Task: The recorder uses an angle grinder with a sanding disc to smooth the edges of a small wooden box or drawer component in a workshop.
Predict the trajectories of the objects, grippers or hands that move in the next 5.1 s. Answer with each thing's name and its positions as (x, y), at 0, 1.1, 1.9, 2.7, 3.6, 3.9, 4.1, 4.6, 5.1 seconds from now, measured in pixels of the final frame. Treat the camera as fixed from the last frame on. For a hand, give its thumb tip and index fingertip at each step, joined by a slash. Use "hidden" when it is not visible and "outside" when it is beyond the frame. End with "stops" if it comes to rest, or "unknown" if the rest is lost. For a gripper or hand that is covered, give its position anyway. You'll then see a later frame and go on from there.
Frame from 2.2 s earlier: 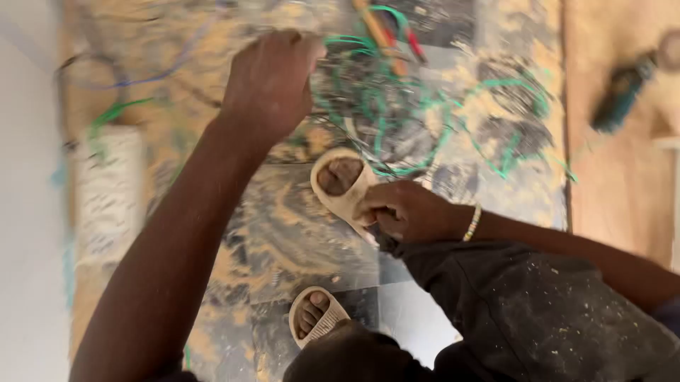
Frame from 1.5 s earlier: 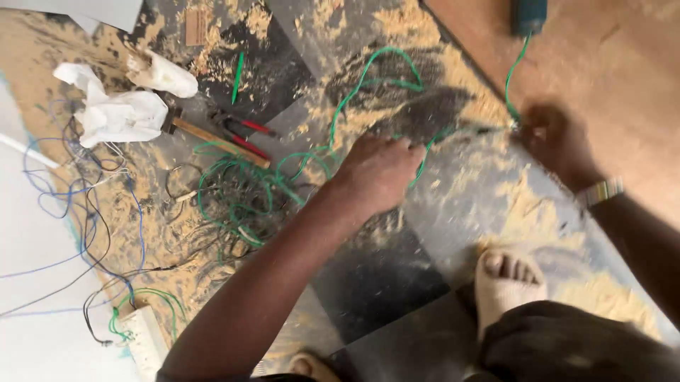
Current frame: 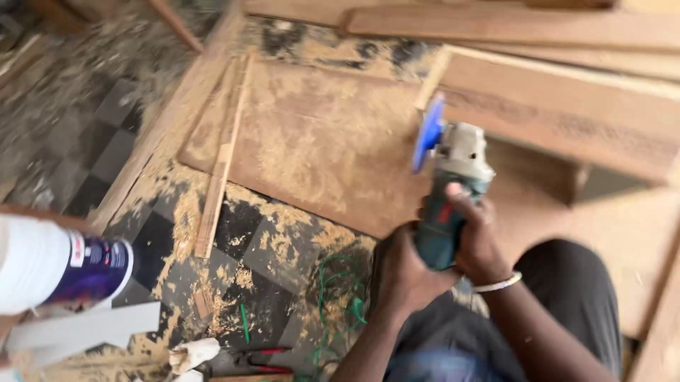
teal angle grinder with blue sanding disc: (450, 189) (589, 229) (580, 174) (445, 110) (456, 105) (479, 97) (473, 94) (482, 86) (495, 85)
left hand: (453, 241)/(415, 208) (546, 297)/(522, 248) (562, 257)/(525, 218) (494, 179)/(485, 160) (521, 158)/(500, 145) (543, 158)/(517, 143) (541, 151)/(520, 140) (545, 142)/(523, 127) (559, 149)/(531, 131)
right hand: (453, 189)/(440, 182) (605, 230)/(562, 215) (618, 154)/(554, 156) (438, 144)/(448, 129) (454, 136)/(461, 125) (474, 131)/(484, 123) (468, 125)/(480, 118) (476, 118)/(488, 112) (487, 118)/(496, 113)

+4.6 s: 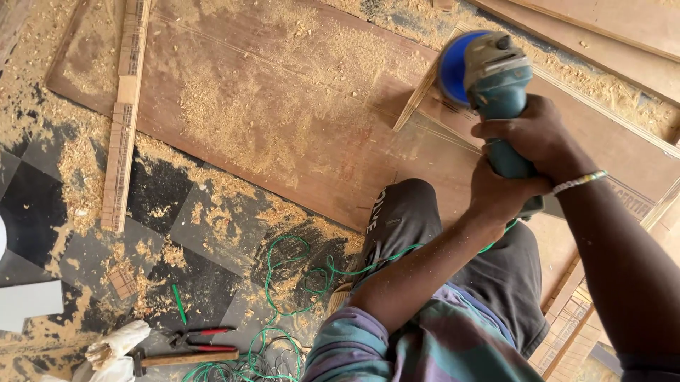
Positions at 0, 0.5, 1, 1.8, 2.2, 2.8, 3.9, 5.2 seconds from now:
teal angle grinder with blue sanding disc: (500, 100) (516, 106) (527, 101) (579, 160) (554, 204) (511, 159) (476, 133) (496, 72)
left hand: (552, 187)/(526, 153) (564, 198)/(532, 159) (574, 194)/(546, 163) (529, 226)/(534, 193) (503, 194)/(536, 214) (546, 251)/(474, 166) (536, 195)/(451, 141) (547, 118)/(474, 74)
right hand: (479, 134)/(490, 123) (493, 138)/(500, 128) (500, 136)/(509, 122) (533, 196)/(539, 163) (507, 246)/(521, 211) (482, 198)/(498, 159) (465, 175)/(467, 145) (479, 121)/(481, 107)

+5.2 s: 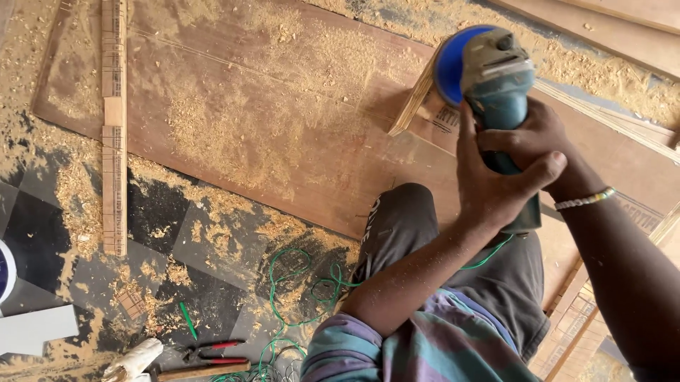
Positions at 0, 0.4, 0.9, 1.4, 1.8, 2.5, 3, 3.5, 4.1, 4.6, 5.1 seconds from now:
teal angle grinder with blue sanding disc: (499, 98) (513, 102) (500, 102) (543, 129) (532, 122) (594, 149) (601, 162) outside (677, 199) outside outside
left hand: (557, 162)/(475, 101) (570, 168)/(487, 104) (563, 161)/(471, 111) (596, 200)/(524, 139) (590, 196)/(508, 125) (652, 232)/(602, 169) (655, 248)/(587, 157) outside outside/(641, 191) outside outside
right hand: (482, 146)/(484, 128) (494, 149)/(500, 131) (482, 155)/(483, 131) (495, 158)/(493, 133) (505, 163)/(512, 138) (551, 182)/(554, 164) (554, 196)/(566, 174) (645, 253)/(641, 226) (615, 225)/(628, 207) (652, 268)/(658, 260) (615, 278)/(629, 255)

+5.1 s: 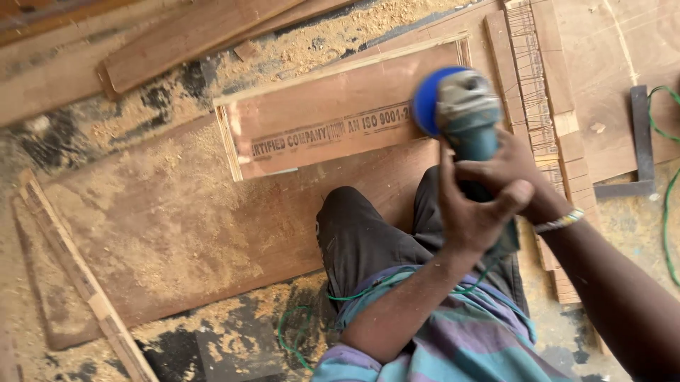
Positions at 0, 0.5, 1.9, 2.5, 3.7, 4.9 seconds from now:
teal angle grinder with blue sanding disc: (470, 129) (420, 122) (455, 151) (456, 154) (461, 135) (409, 121)
left hand: (522, 188)/(464, 131) (467, 178)/(399, 133) (507, 220)/(428, 155) (506, 223)/(428, 154) (504, 198)/(432, 136) (456, 179)/(385, 134)
right hand: (458, 174)/(464, 145) (409, 164)/(416, 131) (431, 191)/(442, 165) (429, 194)/(438, 171) (433, 175)/(438, 150) (394, 164)/(403, 138)

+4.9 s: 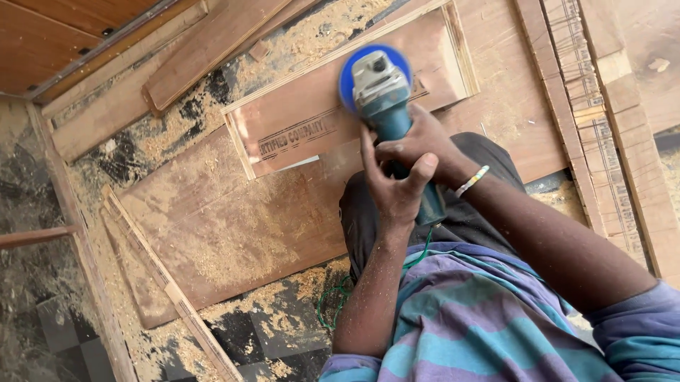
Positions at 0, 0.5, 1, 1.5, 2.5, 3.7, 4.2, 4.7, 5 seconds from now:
teal angle grinder with blue sanding disc: (386, 106) (439, 107) (338, 137) (424, 65) (438, 61) (378, 79) (446, 54) (339, 95) (291, 125)
left hand: (428, 161)/(366, 123) (476, 167)/(436, 133) (376, 178)/(324, 147) (466, 116)/(400, 72) (482, 113)/(415, 74) (418, 123)/(372, 86) (479, 100)/(427, 59) (367, 133)/(339, 102) (323, 153)/(280, 145)
right hand: (379, 151)/(391, 123) (418, 153)/(425, 128) (349, 172)/(363, 142) (413, 108)/(420, 92) (424, 111)/(440, 86) (381, 125)/(387, 98) (443, 101)/(453, 88) (350, 130)/(354, 115) (306, 161)/(320, 132)

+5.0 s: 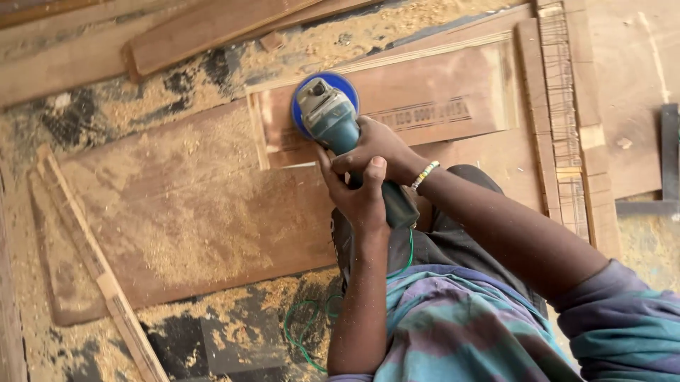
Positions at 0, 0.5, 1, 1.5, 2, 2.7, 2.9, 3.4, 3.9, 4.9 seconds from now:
teal angle grinder with blue sanding disc: (336, 125) (480, 95) (547, 88) (423, 124) (375, 151) (331, 167) (312, 172) (320, 174) (334, 171) (314, 176)
left hand: (377, 161)/(317, 143) (527, 149)/(450, 105) (609, 140)/(511, 89) (468, 178)/(399, 136) (410, 202)/(372, 161) (368, 210)/(335, 173) (354, 205)/(301, 187) (365, 207)/(309, 194) (365, 215)/(321, 181) (356, 210)/(309, 192)
right hand: (340, 166)/(355, 140) (461, 141)/(468, 119) (520, 126)/(526, 118) (417, 162)/(420, 143) (380, 188)/(382, 160) (346, 192)/(350, 179) (325, 196)/(326, 178) (339, 204)/(339, 184) (355, 200)/(356, 179) (335, 210)/(328, 185)

